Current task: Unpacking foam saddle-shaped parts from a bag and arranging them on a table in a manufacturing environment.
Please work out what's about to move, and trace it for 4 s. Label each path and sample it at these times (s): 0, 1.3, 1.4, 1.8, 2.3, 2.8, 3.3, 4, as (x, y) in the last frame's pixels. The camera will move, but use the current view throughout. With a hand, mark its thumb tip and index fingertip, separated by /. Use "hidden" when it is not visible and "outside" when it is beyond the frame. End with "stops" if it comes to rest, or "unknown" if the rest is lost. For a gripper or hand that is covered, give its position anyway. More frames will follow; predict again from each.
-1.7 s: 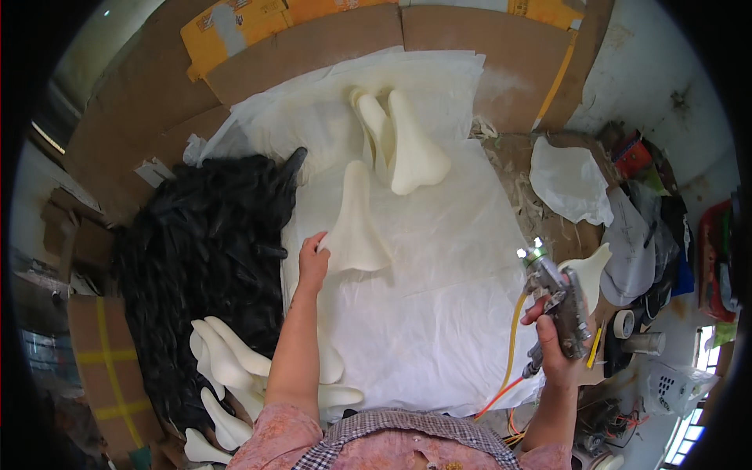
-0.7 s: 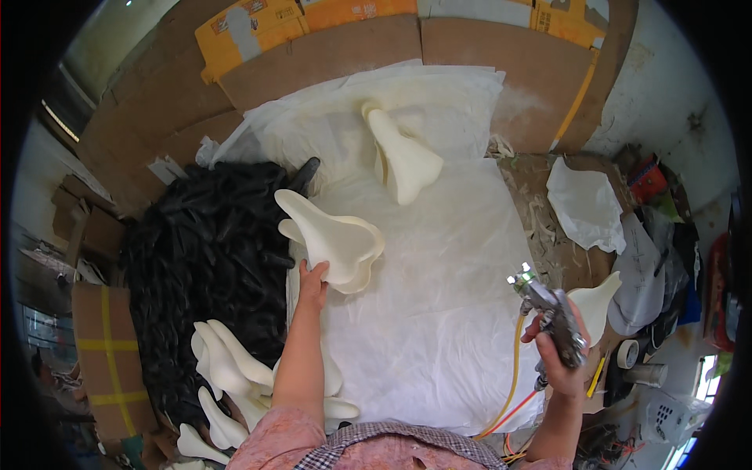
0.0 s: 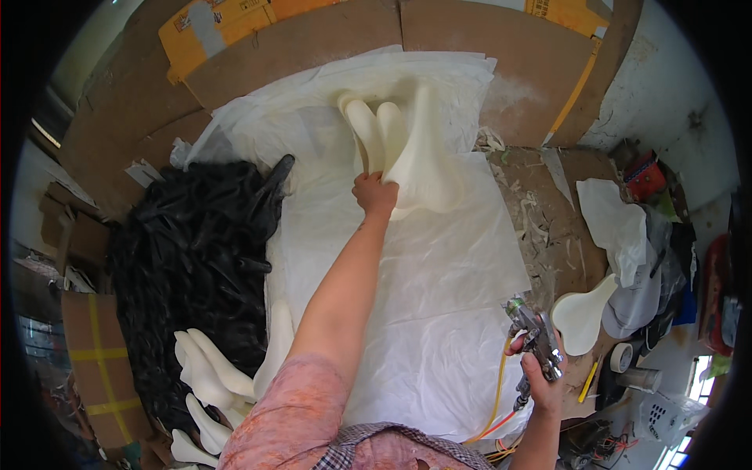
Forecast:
metal spray gun: (535, 335) (490, 331) (471, 353) (396, 360) (406, 372) (330, 445) stops
stack of cream foam saddles: (405, 159) (379, 245) (301, 325) outside hidden hidden hidden hidden
white foam saddle: (189, 450) (189, 450) (189, 450) (189, 450) (189, 450) (203, 435) (193, 446) (236, 466)
bunch of white foam saddles: (214, 370) (214, 370) (214, 370) (214, 370) (214, 370) (214, 370) (227, 403) (218, 369)
left hand: (393, 189)/(379, 176) (365, 309)/(359, 278) (307, 383)/(304, 352) outside unknown
right hand: (525, 357)/(535, 318) (493, 334)/(490, 323) (475, 341)/(475, 335) (411, 344)/(409, 315) (425, 363)/(428, 333) (213, 416)/(200, 399) (214, 421)/(198, 401) (165, 372)/(162, 346)

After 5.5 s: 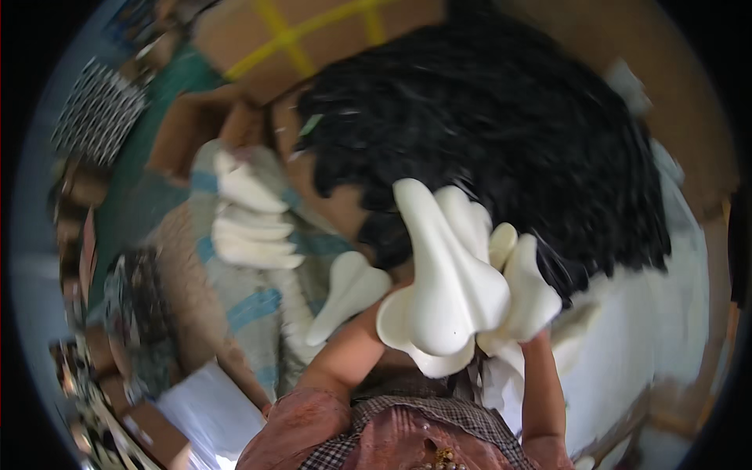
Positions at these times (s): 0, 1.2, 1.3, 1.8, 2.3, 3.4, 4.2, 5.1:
white foam saddle: (349, 290) (349, 290) (349, 290) (349, 290) (349, 290) (358, 248) (318, 367) (308, 279)
pair of white foam saddles: (570, 335) (570, 335) (570, 335) (496, 321) (136, 126) hidden hidden hidden
bunch of white foam saddles: (253, 237) (253, 237) (253, 237) (253, 237) (253, 237) (228, 257) (209, 262) (225, 281)
left hand: (480, 243)/(493, 242) (393, 248)/(399, 242) (457, 294)/(456, 285) (445, 312)/(447, 302) (182, 194)/(193, 182) (237, 299)/(249, 272) (239, 310)/(242, 301) (252, 315)/(245, 321)
right hand: (513, 292)/(495, 286) (593, 370)/(598, 377) (577, 366)/(575, 370) (521, 344)/(522, 333) (226, 110)/(240, 95) (336, 263)/(340, 236) (311, 328)/(306, 334) (270, 217)/(269, 184)

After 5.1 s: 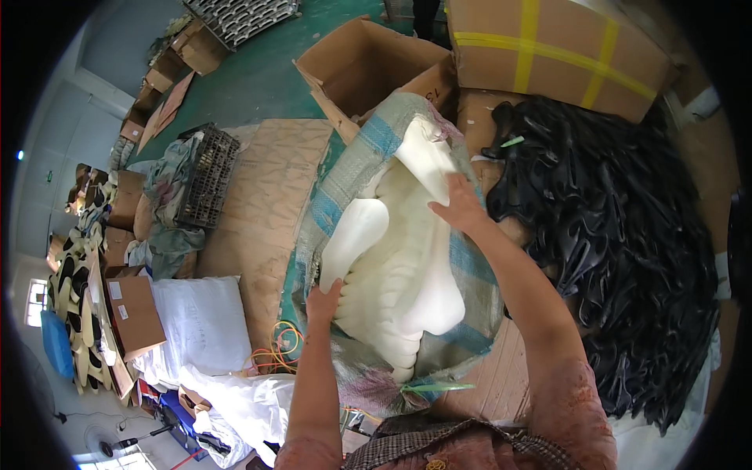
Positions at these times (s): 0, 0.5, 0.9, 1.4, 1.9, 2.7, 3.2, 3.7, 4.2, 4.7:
green striped woven sack: (394, 258) (394, 258) (425, 265) (427, 267) (403, 288) (403, 288) (403, 288) (403, 288) (403, 288) (384, 281)
white foam saddle: (432, 294) (432, 294) (432, 294) (432, 294) (432, 294) (482, 317) (613, 452) hidden hidden hidden
small stack of white foam saddles: (428, 156) (426, 159) (570, 275) (626, 469) (637, 456) (637, 456) (637, 456) (637, 456) (637, 456) hidden
bunch of white foam saddles: (353, 241) (359, 243) (409, 268) (409, 268) (380, 258) (399, 264) (521, 403) outside outside outside
left hand: (340, 283)/(323, 282) (337, 290)/(315, 289) (338, 289)/(332, 284) (362, 281)/(354, 277) (347, 269)/(335, 271) (350, 282)/(325, 288) (431, 389)/(429, 355) outside/(629, 461) (419, 306)/(418, 300) (338, 363)/(332, 362)
right hand: (432, 205)/(449, 172) (424, 199)/(448, 169) (561, 338)/(563, 321) outside (613, 416)/(614, 406) (488, 322)/(497, 306) (605, 453)/(612, 449) outside (578, 435)/(588, 426) (384, 256)/(383, 249)

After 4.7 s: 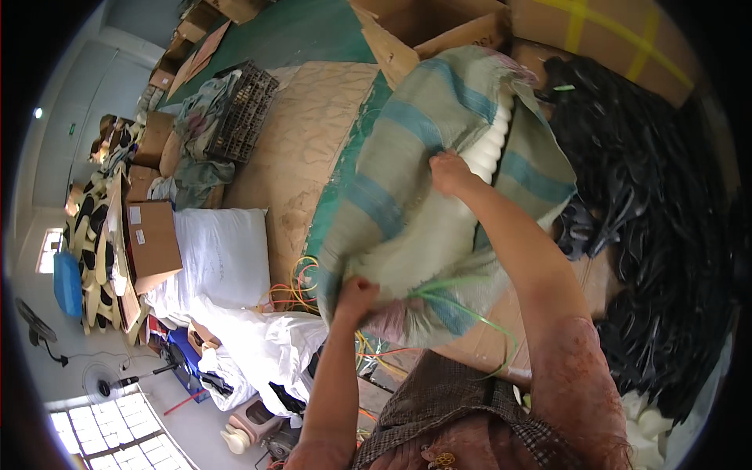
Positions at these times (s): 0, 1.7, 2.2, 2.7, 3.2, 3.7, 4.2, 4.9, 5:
green striped woven sack: (441, 194) (427, 168) stops
long nested stack of foam saddles: (447, 217) (458, 241) (422, 245) (393, 230) (381, 220) hidden hidden outside outside
left hand: (377, 282)/(369, 281) (368, 299)/(364, 269) (360, 304)/(322, 275) (330, 261)/(283, 258) (213, 301)/(180, 294) unknown
right hand: (442, 170)/(441, 165) (531, 187)/(514, 165) (520, 214)/(506, 184) (483, 205)/(482, 177) (529, 185)/(550, 147) unknown

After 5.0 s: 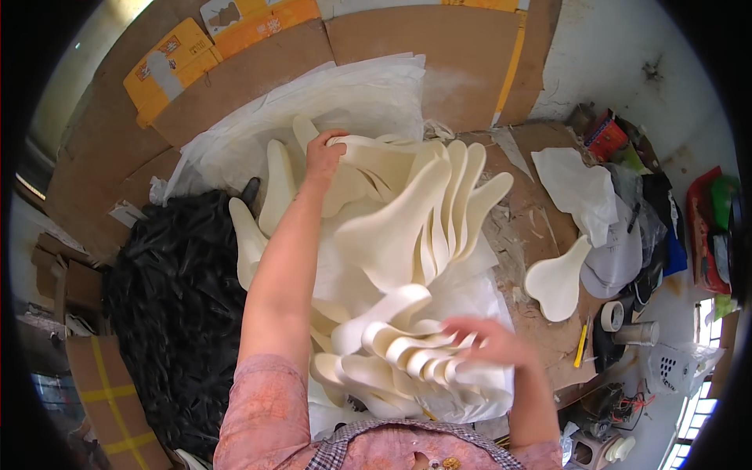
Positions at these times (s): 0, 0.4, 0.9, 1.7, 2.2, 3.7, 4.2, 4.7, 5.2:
long nested stack of foam saddles: (411, 247) (396, 248) (389, 242) (369, 247) (365, 261) (405, 341) (418, 335) (402, 390) outside
left hand: (343, 147)/(347, 134) (338, 145)/(343, 135) (302, 135)/(309, 131) (328, 128)/(333, 122) (331, 128)/(335, 118) (387, 351)/(351, 325) (386, 318)/(378, 306) (373, 348)/(335, 329) outside
right hand: (454, 359)/(445, 328) (474, 201)/(481, 204) (432, 198)/(430, 183) (395, 211)/(386, 196) (409, 226)/(396, 216) (458, 366)/(457, 321) (454, 359)/(470, 321) (464, 373)/(499, 332) (343, 451)/(326, 450)

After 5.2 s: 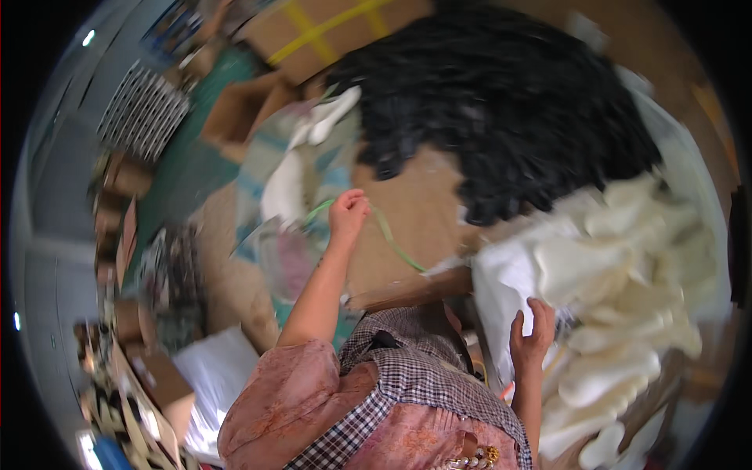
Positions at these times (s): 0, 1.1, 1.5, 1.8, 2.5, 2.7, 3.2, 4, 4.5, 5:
metal spray gun: (562, 320) (562, 320) (562, 320) (562, 320) (562, 320) (562, 320) (562, 320) (540, 313) (525, 349) (561, 300)
white foam saddle: (331, 114) (316, 134) (338, 198) (346, 192) (404, 149) (463, 170) (602, 260) hidden hidden hidden
small stack of white foam saddles: hidden (293, 245) (288, 218) (290, 215) (276, 168) (303, 160) (546, 252) (539, 247) (537, 244) (566, 250)
left hand: (363, 200)/(362, 194) (297, 266)/(301, 258) (308, 219)/(312, 211) (300, 226)/(304, 223) (267, 174)/(263, 155) (267, 160)/(263, 134) (570, 219)/(564, 192) (531, 241)/(535, 197) (522, 249)/(525, 216) (340, 193)/(319, 170)
right hand: (524, 317)/(534, 302) (334, 140)/(344, 137) (366, 224)/(363, 216) (371, 222)/(369, 212) (422, 185)/(428, 174) (473, 215)/(476, 202) (566, 314)/(581, 306) (525, 327)/(548, 312) (507, 363)/(536, 334) (551, 298)/(553, 297)

